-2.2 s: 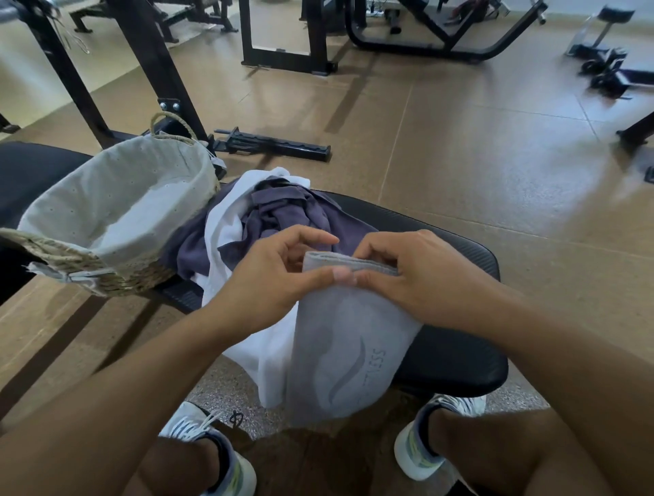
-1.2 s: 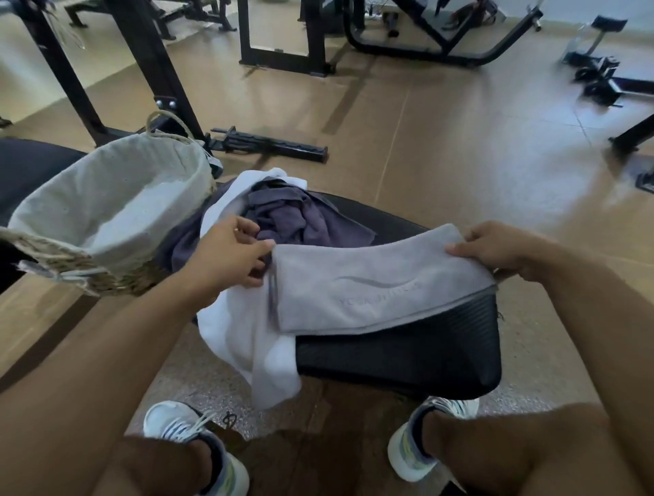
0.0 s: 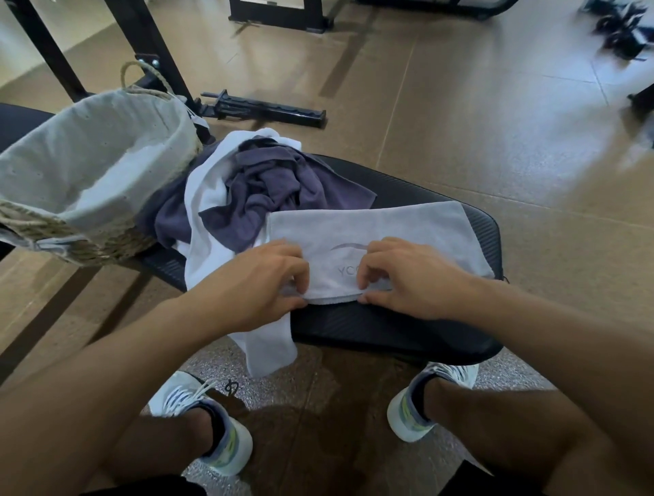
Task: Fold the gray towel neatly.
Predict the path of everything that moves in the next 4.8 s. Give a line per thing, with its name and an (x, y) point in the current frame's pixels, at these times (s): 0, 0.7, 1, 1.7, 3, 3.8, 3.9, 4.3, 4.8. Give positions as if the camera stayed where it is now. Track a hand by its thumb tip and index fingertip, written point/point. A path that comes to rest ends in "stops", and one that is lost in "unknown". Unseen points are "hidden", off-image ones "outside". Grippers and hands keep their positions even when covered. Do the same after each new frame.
gray Yoga Fitness towel: (370, 243) (367, 253) (369, 252) (373, 251) (374, 252) (375, 254) (375, 254) (378, 255) (408, 259)
left hand: (309, 303)/(301, 293) (294, 316)/(305, 301) (299, 298)/(298, 291) (293, 290)/(296, 287) (273, 298)/(283, 298) (301, 304)/(284, 293) (295, 300)/(287, 283) (284, 287)/(318, 258) (362, 310)/(358, 258)
right hand: (356, 297)/(361, 284) (403, 294)/(390, 274) (461, 282)/(449, 265) (473, 280)/(479, 267) (484, 277)/(492, 267) (469, 280)/(485, 267) (469, 280)/(483, 264) (452, 247)/(465, 252) (493, 236)/(487, 234)

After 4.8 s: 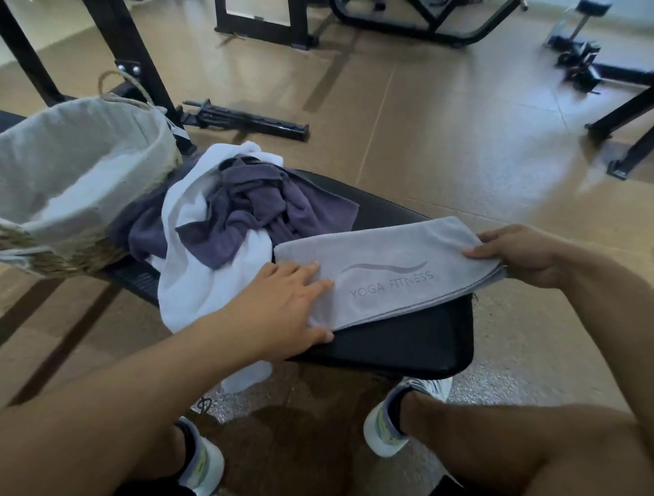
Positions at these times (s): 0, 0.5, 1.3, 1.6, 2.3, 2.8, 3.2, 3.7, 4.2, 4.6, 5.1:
gray Yoga Fitness towel: (383, 274) (382, 263) (323, 269) (320, 271) (314, 276) (327, 270) (333, 278) (350, 286) (338, 274) (339, 286) (339, 296)
left hand: (338, 325)/(335, 273) (365, 302)/(344, 237) (263, 201)/(268, 192) (271, 201)/(278, 193) (289, 244)/(294, 235) (302, 249)/(298, 237) (305, 259)/(300, 241) (325, 288)/(314, 256) (308, 281)/(303, 246) (284, 279)/(306, 264) (319, 299)/(313, 274)
right hand: (463, 253)/(458, 251) (427, 226)/(410, 201) (302, 280)/(303, 273) (294, 275)/(292, 271) (303, 303)/(304, 273) (284, 308)/(303, 279) (349, 292)/(380, 287) (386, 271)/(367, 245) (367, 264)/(366, 246) (374, 302)/(375, 270) (370, 310)/(380, 283)

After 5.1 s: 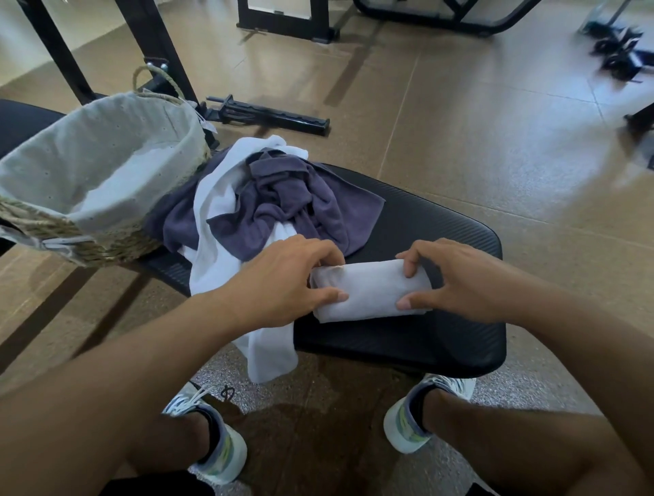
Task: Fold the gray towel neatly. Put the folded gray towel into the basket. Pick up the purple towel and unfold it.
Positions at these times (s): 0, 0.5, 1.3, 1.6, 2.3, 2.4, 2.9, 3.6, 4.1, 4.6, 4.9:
gray Yoga Fitness towel: (370, 290) (373, 299) (196, 185) (29, 121) (62, 195) (73, 195) stops
purple towel: (296, 202) (296, 202) (296, 202) (296, 202) (296, 202) (296, 202) (296, 202) (253, 225) (297, 258) (275, 228) (309, 260)
left hand: (347, 293)/(341, 268) (352, 307)/(340, 275) (246, 221)/(220, 218) (26, 164)/outside (80, 203)/outside (77, 202)/outside (89, 190)/outside (244, 231)/(215, 198) (282, 240)/(273, 240) (223, 156)/(217, 164) (302, 257)/(310, 247)
right hand: (399, 306)/(409, 278) (400, 317)/(393, 278) (214, 184)/(210, 175) (65, 110)/(68, 106) (74, 190)/(104, 177) (82, 195)/(85, 163) (87, 147)/(79, 130) (301, 205)/(302, 201) (350, 279)/(350, 252) (293, 301)/(326, 265) (340, 250)/(333, 249)

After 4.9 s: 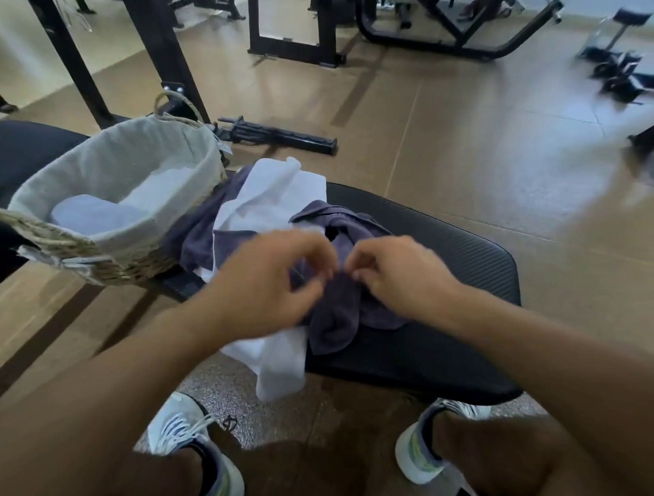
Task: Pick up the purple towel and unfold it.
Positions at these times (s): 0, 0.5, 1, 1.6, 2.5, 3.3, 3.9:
purple towel: (339, 286) (348, 273) (362, 284) (362, 285) (366, 272) (328, 272) (340, 296)
left hand: (321, 279)/(330, 269) (320, 322)/(326, 321) (247, 195)/(248, 208) (250, 218)/(256, 233) (258, 189)/(240, 236) (297, 217)/(296, 215) (302, 219)/(312, 224)
right hand: (357, 271)/(349, 270) (412, 263)/(409, 249) (429, 252)/(449, 255) (419, 203)/(420, 196) (428, 253)/(448, 259) (344, 282)/(329, 228) (366, 260)/(341, 236)

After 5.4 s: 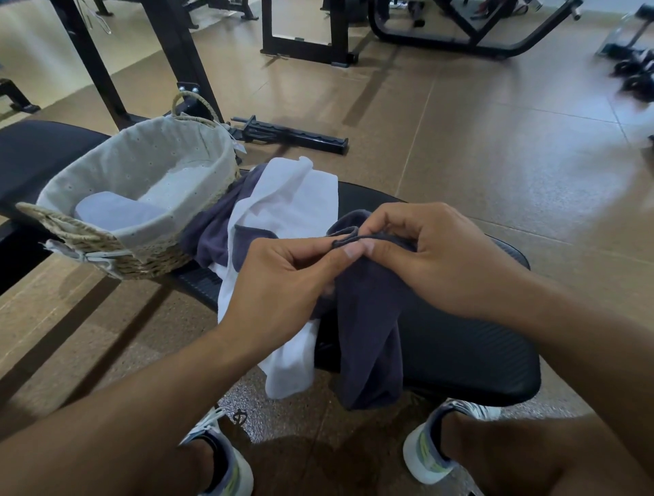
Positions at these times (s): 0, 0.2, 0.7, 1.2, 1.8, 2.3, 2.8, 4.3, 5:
purple towel: (366, 312) (361, 311) (339, 321) (286, 289) (229, 373) (311, 360) (309, 325) (324, 356) (324, 354)
left hand: (355, 247)/(362, 235) (349, 247)/(355, 260) (320, 302)/(305, 317) (192, 179)/(203, 191) (68, 191)/(92, 220) (177, 224)/(187, 235) (190, 232)/(179, 239) (330, 281)/(322, 281) (336, 294)/(320, 290)
right hand: (357, 240)/(354, 250) (368, 231)/(368, 242) (378, 252)/(345, 236) (366, 344)/(369, 333) (545, 488)/(534, 417) (408, 332)/(440, 312) (435, 294)/(425, 280) (331, 299)/(321, 293) (324, 291)/(334, 285)

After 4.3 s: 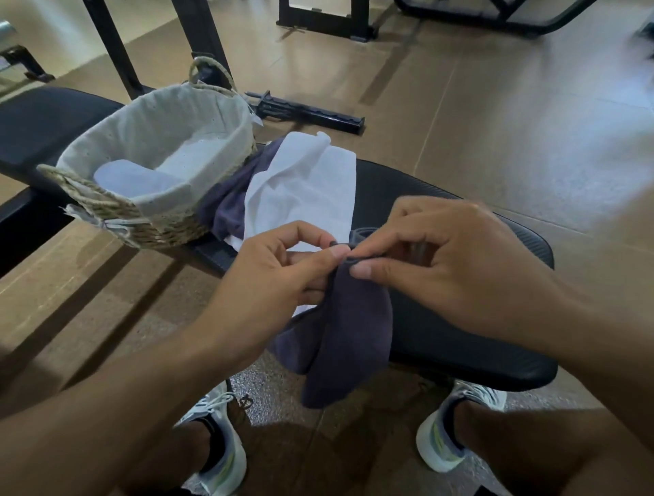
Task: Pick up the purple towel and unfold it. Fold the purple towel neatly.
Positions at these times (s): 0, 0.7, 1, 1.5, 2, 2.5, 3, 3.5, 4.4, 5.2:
purple towel: (345, 327) (346, 325) (351, 334) (407, 345) (458, 326) (428, 277) (432, 296) (417, 315) (414, 315) (419, 305)
left hand: (353, 253)/(345, 252) (362, 265)/(344, 261) (364, 283)/(342, 281) (351, 284)/(335, 274) (392, 346)/(385, 314) (359, 274)/(349, 275) (343, 260)/(336, 254) (348, 246)/(351, 260) (363, 270)/(340, 268) (333, 264)/(319, 259)
right hand: (355, 270)/(345, 264) (348, 262)/(357, 257) (393, 331)/(365, 271) (443, 372)/(444, 318) (419, 229)/(425, 238) (511, 177)/(506, 203) (515, 244)/(522, 240) (345, 275)/(346, 254) (358, 267)/(367, 250) (477, 258)/(482, 240)

